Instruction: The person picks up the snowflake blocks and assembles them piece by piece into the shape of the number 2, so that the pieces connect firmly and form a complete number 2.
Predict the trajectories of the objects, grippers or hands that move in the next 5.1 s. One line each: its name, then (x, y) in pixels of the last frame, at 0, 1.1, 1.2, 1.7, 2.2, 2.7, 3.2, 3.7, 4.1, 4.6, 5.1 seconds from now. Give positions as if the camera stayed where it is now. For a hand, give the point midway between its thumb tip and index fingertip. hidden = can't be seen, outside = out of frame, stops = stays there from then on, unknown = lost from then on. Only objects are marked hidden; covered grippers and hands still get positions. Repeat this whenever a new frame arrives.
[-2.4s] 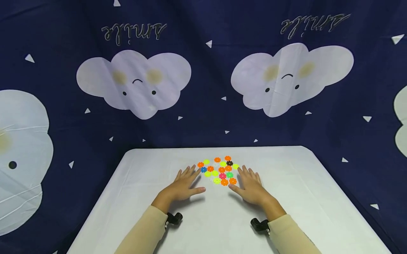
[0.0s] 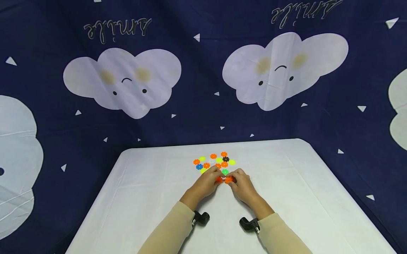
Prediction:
orange snowflake block: (219, 180) (215, 180) (215, 179) (215, 183) (214, 176) (207, 172) (204, 169) (203, 168) (205, 170) stops
orange snowflake block: (228, 180) (222, 180) (222, 180) (222, 184) (219, 178) (213, 174) (209, 172) stops
green snowflake block: (225, 171) (225, 171) (225, 171) (225, 171) (225, 171) (225, 171) (223, 172) (220, 172) (216, 174) stops
left hand: (223, 180) (218, 179) (218, 179) (218, 183) (217, 178) (211, 173) (206, 169) (205, 169) (209, 172) stops
right hand: (228, 180) (223, 181) (223, 181) (223, 184) (220, 179) (221, 174) (222, 171) (221, 173) (217, 175) stops

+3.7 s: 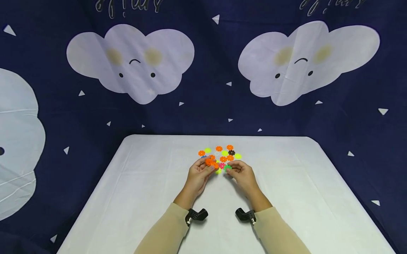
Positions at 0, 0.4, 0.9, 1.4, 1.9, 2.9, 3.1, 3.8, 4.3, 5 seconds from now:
orange snowflake block: (210, 162) (212, 164) (213, 167) (211, 165) (203, 160) (204, 162) (204, 163) (201, 162) (203, 162) (204, 165)
orange snowflake block: (216, 165) (217, 167) (217, 169) (216, 167) (208, 161) (210, 162) (210, 162) (207, 161) (209, 161) hidden
green snowflake block: (228, 167) (223, 169) (222, 170) (221, 170) (215, 163) stops
yellow snowflake block: (219, 171) (219, 171) (219, 171) (219, 171) (219, 171) (215, 173) (217, 173) (218, 166) stops
left hand: (213, 163) (216, 166) (218, 170) (217, 168) (209, 161) (209, 162) (209, 162) (207, 161) (208, 162) (210, 162)
right hand: (228, 168) (225, 170) (224, 172) (223, 171) (221, 172) (215, 174) (216, 174) (219, 167) stops

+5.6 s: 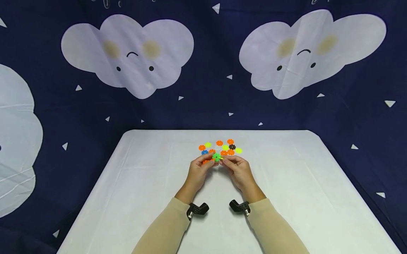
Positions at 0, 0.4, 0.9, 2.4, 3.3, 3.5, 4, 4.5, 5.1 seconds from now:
orange snowflake block: (206, 162) (208, 164) (203, 165) (196, 160) (196, 160) (195, 160) (194, 158) (195, 160) (198, 162)
orange snowflake block: hidden (212, 160) (208, 163) (201, 157) (202, 158) (202, 157) (200, 156) (201, 157) (203, 159)
green snowflake block: (217, 157) (217, 157) (214, 159) (207, 155) (208, 156) (207, 155) (205, 153) (207, 155) (209, 156)
yellow snowflake block: (221, 158) (221, 158) (218, 161) (212, 158) (213, 159) (213, 159) (211, 157) (213, 158) (215, 159)
left hand: (215, 158) (218, 161) (216, 160) (208, 153) (209, 155) (208, 154) (205, 152) (207, 154) (209, 158)

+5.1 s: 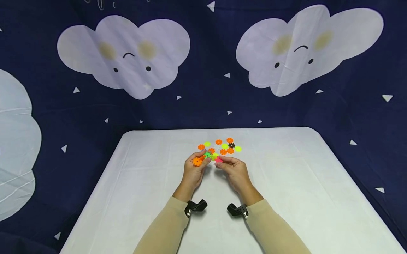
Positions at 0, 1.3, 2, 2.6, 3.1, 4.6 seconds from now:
orange snowflake block: (197, 162) (191, 158) (190, 158) (190, 157) (191, 157) (193, 165)
orange snowflake block: (202, 158) (196, 154) (195, 154) (195, 153) (196, 154) (196, 160)
green snowflake block: (208, 155) (203, 152) (200, 152) (200, 152) (201, 152) (199, 156)
yellow snowflake block: (214, 158) (208, 154) stops
pink snowflake block: (219, 161) (213, 156) stops
left hand: (208, 157) (202, 150) (201, 150) (201, 150) (202, 150) (209, 154)
right hand: (219, 161) (211, 165) (217, 159) (218, 160) (217, 162) (213, 162)

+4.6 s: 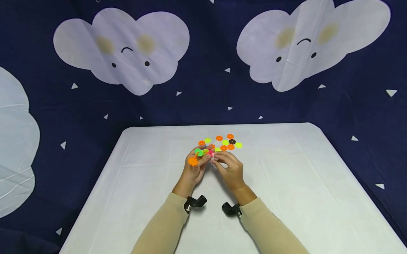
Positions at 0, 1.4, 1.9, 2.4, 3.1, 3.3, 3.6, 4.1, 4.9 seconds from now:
orange snowflake block: (193, 162) (190, 163) (189, 161) (187, 160) (187, 160) (190, 162) (192, 164) (192, 165) (195, 173)
orange snowflake block: (196, 157) (193, 157) (191, 156) (190, 155) (190, 154) (192, 156) (193, 158) (193, 159) (194, 166)
green snowflake block: (199, 152) (196, 151) (195, 150) (192, 150) (193, 150) (194, 151) (195, 152) (195, 153) (193, 159)
yellow snowflake block: (205, 152) (203, 150) (200, 149) (197, 147) (199, 148) (200, 148) (201, 149) (200, 150) (198, 155)
pink snowflake block: (211, 152) (209, 150) (206, 148) (203, 146) (204, 148) (205, 148) (207, 148) (206, 149) (202, 152)
orange snowflake block: (224, 148) (223, 148) (219, 155) (216, 155) stops
left hand: (209, 151) (207, 149) (205, 148) (202, 145) (204, 146) (204, 148) (205, 150) (208, 147) (211, 151)
right hand: (213, 159) (222, 147) (218, 155) (217, 156) (216, 157) (217, 157) (217, 157) stops

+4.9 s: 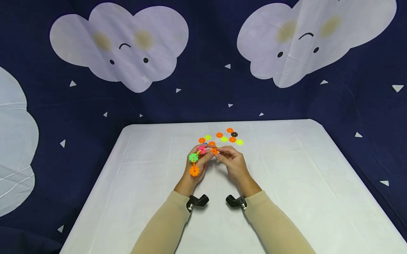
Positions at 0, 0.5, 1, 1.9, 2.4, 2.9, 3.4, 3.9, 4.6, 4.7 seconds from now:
orange snowflake block: (195, 171) (191, 167) (194, 170) (199, 174) (201, 172) (191, 166) (190, 164) (191, 166) stops
orange snowflake block: (194, 164) (190, 160) (192, 163) (197, 168) (198, 167) (189, 160) (187, 158) (188, 160) stops
green snowflake block: (193, 157) (190, 155) (191, 156) (195, 162) (195, 161) (187, 155) stops
yellow snowflake block: (198, 153) (195, 151) (195, 152) (198, 156) (198, 155) (189, 150) stops
pink snowflake block: (202, 150) (199, 148) (200, 149) (201, 152) (201, 152) (193, 147) stops
white snowflake block: (209, 150) (205, 148) (206, 148) (207, 150) (207, 150) (199, 145) stops
orange snowflake block: (215, 151) (212, 150) (212, 150) (213, 150) (213, 151) (206, 147) stops
yellow snowflake block: (240, 142) (240, 143) (231, 147) (217, 152) (217, 150) (211, 150) stops
left hand: (211, 149) (208, 147) (209, 147) (212, 149) (212, 150) (204, 145) stops
right hand: (218, 152) (241, 141) (232, 146) (219, 154) (219, 155) (216, 154) (216, 148) (214, 155) stops

